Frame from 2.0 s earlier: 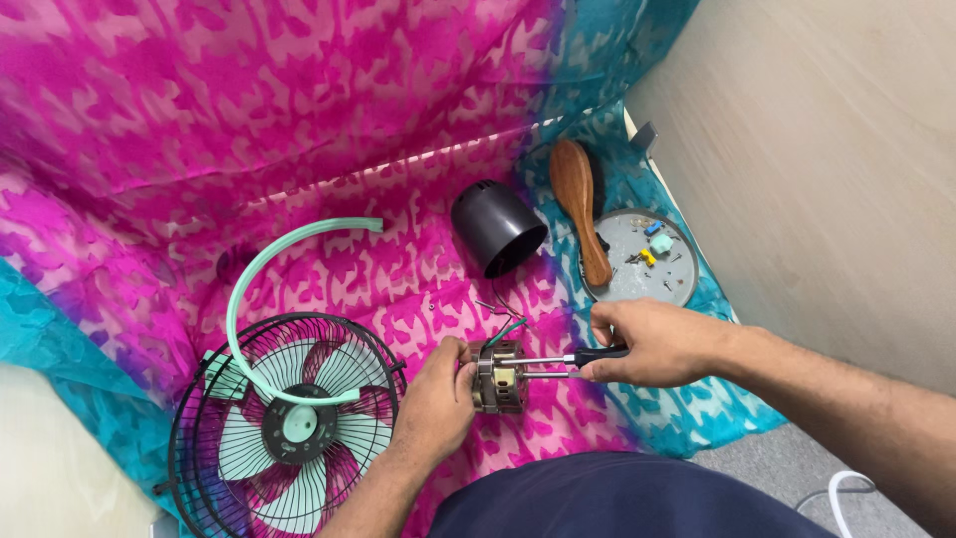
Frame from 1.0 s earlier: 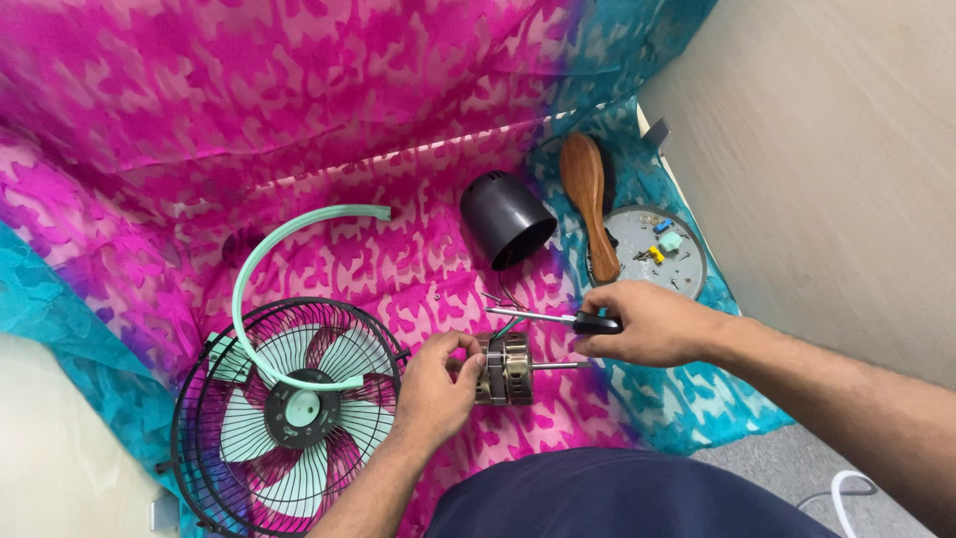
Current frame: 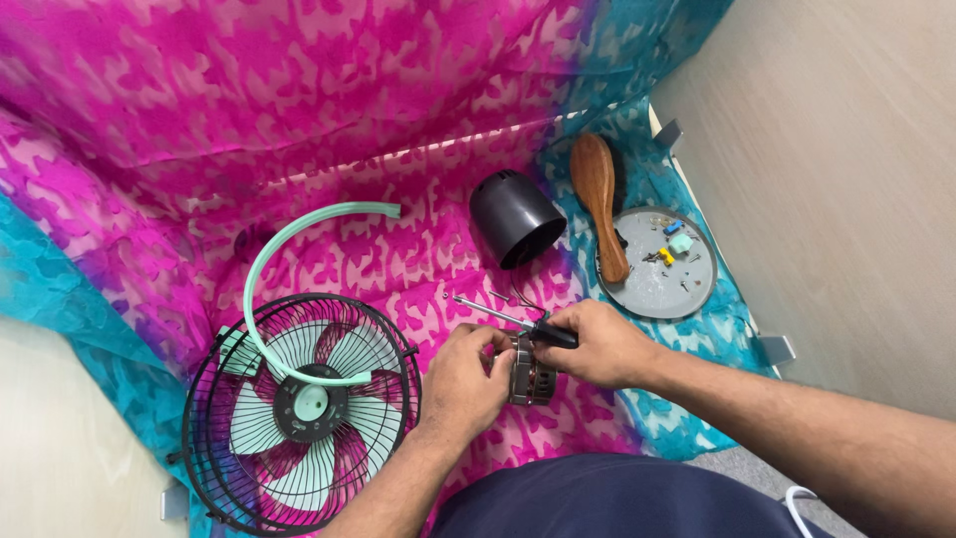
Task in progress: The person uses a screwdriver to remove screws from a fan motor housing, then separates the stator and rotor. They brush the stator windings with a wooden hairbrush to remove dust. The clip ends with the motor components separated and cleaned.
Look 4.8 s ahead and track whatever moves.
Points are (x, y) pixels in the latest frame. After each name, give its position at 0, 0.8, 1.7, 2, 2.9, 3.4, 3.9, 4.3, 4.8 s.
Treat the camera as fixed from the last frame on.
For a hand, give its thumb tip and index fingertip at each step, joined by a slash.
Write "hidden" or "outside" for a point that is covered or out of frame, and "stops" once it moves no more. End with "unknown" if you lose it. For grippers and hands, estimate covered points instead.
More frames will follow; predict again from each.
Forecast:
black-handled screwdriver: (530, 327) (542, 328) (556, 313) (541, 316) (538, 309) (540, 329) (540, 332) (544, 335) (548, 327)
left hand: (510, 356)/(505, 351) (523, 354)/(516, 348) (510, 354)/(504, 349) (510, 354)/(504, 352) (526, 327)/(527, 326) (473, 285)/(468, 282) (472, 285)/(470, 280) (498, 294)/(491, 289) (542, 346)/(517, 325)
right hand: (539, 355)/(544, 357) (559, 359)/(564, 352) (567, 345)/(572, 346) (553, 349)/(547, 348) (546, 342)/(550, 341) (545, 375)/(548, 340) (546, 374)/(552, 349) (546, 378)/(552, 351) (544, 383)/(547, 347)

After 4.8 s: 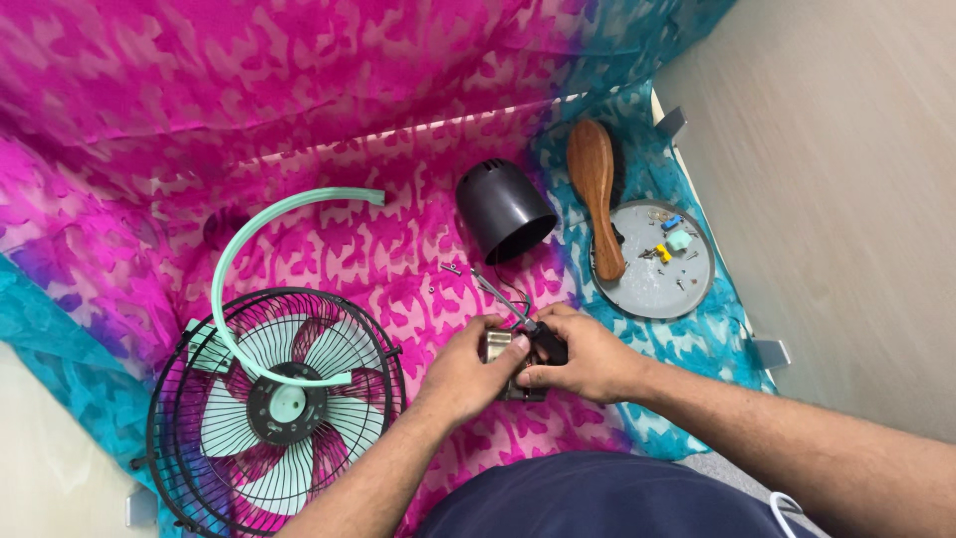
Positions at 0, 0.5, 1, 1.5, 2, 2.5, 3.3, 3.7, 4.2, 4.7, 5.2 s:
black-handled screwdriver: (529, 324) (561, 314) (569, 311) (566, 318) (603, 352) (614, 361) (627, 359) (616, 362) (609, 360) (604, 355) (602, 350)
metal fan motor with wires: (514, 366) (520, 364) (526, 356) (523, 351) (516, 352) (518, 346) (523, 342) (523, 344) stops
left hand: (522, 344)/(497, 321) (534, 393)/(495, 321) (516, 392)/(527, 315) (511, 375)/(512, 310) (532, 342)/(499, 320) (539, 343)/(509, 316) (553, 334)/(507, 312) (544, 338)/(510, 306) (534, 330)/(508, 307) (528, 328)/(506, 314) (524, 326)/(504, 320)
right hand: (524, 382)/(527, 344) (544, 368)/(548, 336) (547, 361)/(576, 355) (548, 344)/(558, 363) (603, 358)/(635, 388) (609, 381)/(640, 388) (621, 373)/(656, 397) (617, 379)/(646, 396) (612, 378)/(628, 388) (613, 357)/(629, 379) (614, 349)/(634, 381)

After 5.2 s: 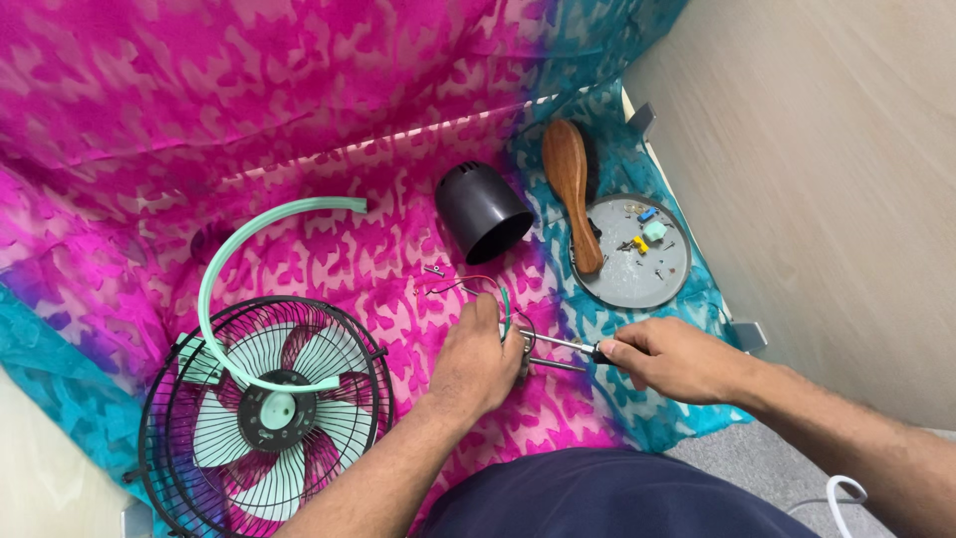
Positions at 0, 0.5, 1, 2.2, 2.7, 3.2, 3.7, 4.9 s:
right hand: (601, 346)/(622, 377) (603, 342)/(637, 383) (604, 341)/(632, 383) (601, 348)/(611, 367) (603, 344)/(618, 368) (598, 361)/(639, 365) (592, 370)/(633, 358) (595, 358)/(632, 356)

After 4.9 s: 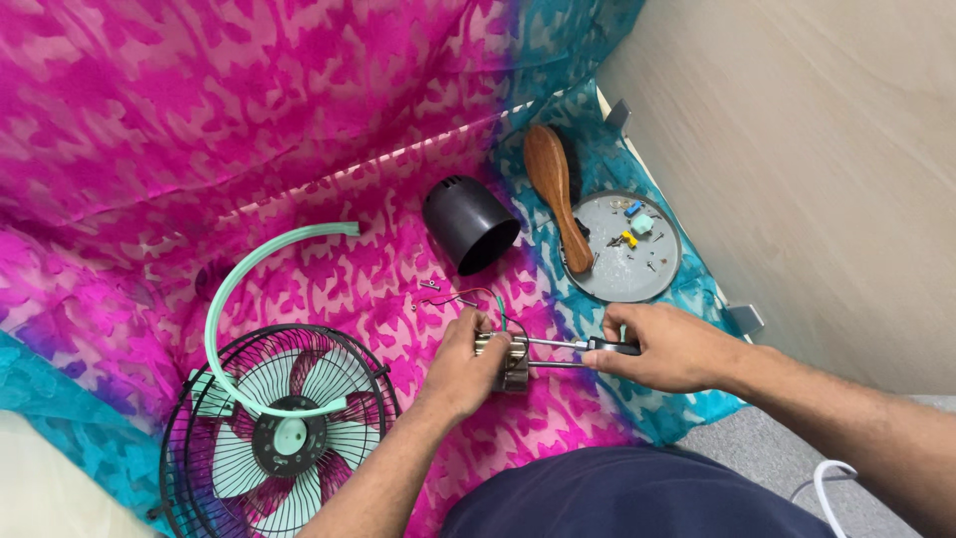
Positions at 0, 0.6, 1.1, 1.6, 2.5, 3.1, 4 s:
black-handled screwdriver: (584, 345) (582, 348) (584, 348) (583, 346) (581, 348) (582, 345) (560, 327)
metal fan motor with wires: (505, 363) (502, 367) (503, 369) (502, 370) (504, 371) (507, 371) (472, 332)
left hand: (501, 339)/(484, 332) (488, 328)/(483, 339) (490, 332)/(484, 340) (488, 337)/(481, 343) (508, 365)/(500, 336) (484, 345)/(480, 339) (486, 349)/(450, 314)
right hand: (591, 361)/(629, 356) (591, 363)/(631, 359) (596, 369)/(626, 346) (591, 367)/(630, 344) (590, 340)/(620, 369) (592, 354)/(620, 359) (591, 347)/(587, 347)

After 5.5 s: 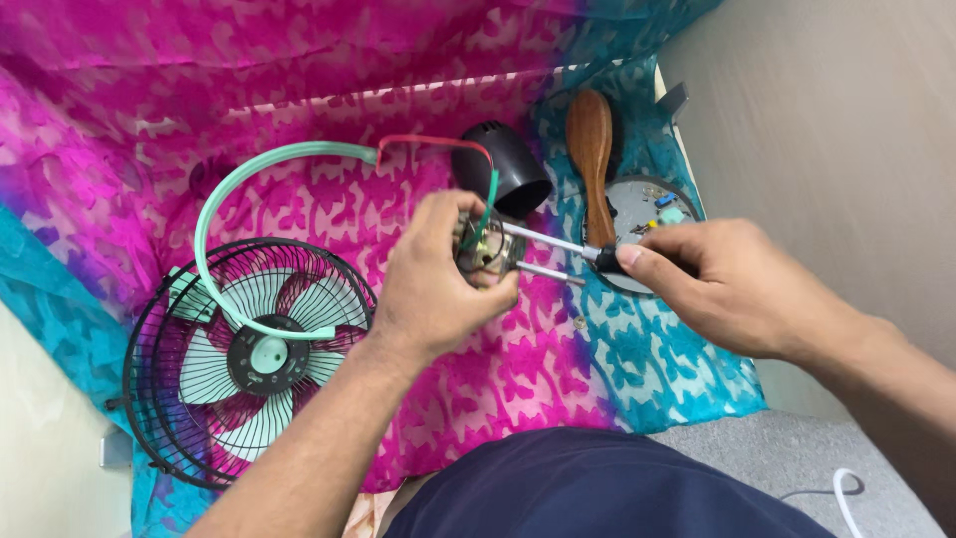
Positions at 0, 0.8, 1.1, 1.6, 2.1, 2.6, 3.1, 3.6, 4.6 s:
black-handled screwdriver: (592, 254) (590, 337) stops
metal fan motor with wires: (485, 250) (507, 329) (510, 329) (508, 328) (508, 326) (508, 326) (507, 336) (503, 333) (505, 341)
left hand: (506, 275)/(477, 210) (519, 357)/(495, 300) (528, 358)/(496, 293) (537, 338)/(498, 297) (539, 345)/(496, 290) (537, 346)/(493, 296) (506, 331)/(499, 293) (481, 350)/(498, 302) (493, 296)/(491, 302)
right hand: (627, 255)/(644, 286) (610, 335)/(633, 371) (608, 346)/(624, 357) (604, 335)/(629, 369) (597, 332)/(624, 353) (601, 326)/(627, 355) (605, 321)/(636, 367) (605, 329)/(634, 359) (604, 339)/(627, 357)

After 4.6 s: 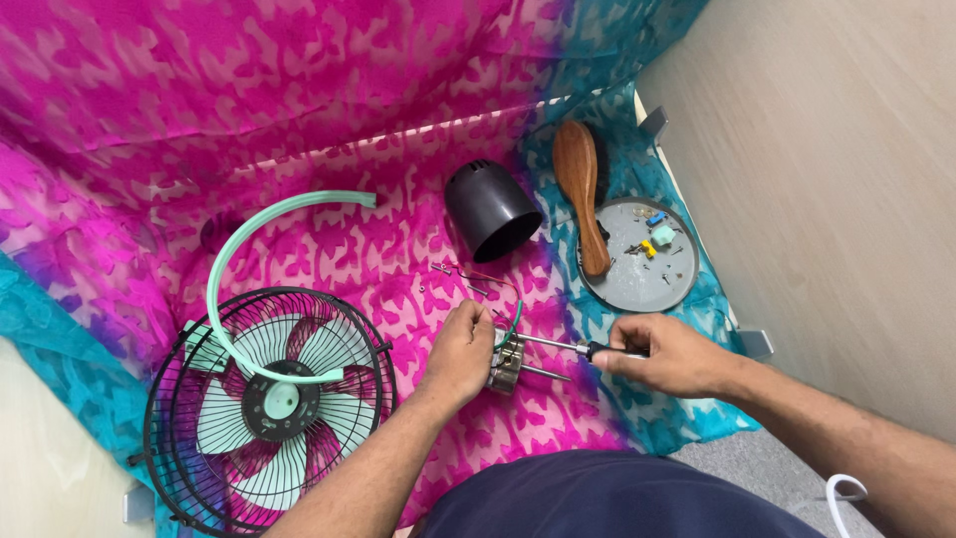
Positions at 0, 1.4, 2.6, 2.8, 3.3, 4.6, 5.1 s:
right hand: (596, 353)/(621, 369) (601, 333)/(628, 383) (594, 336)/(625, 379) (593, 356)/(628, 365) stops

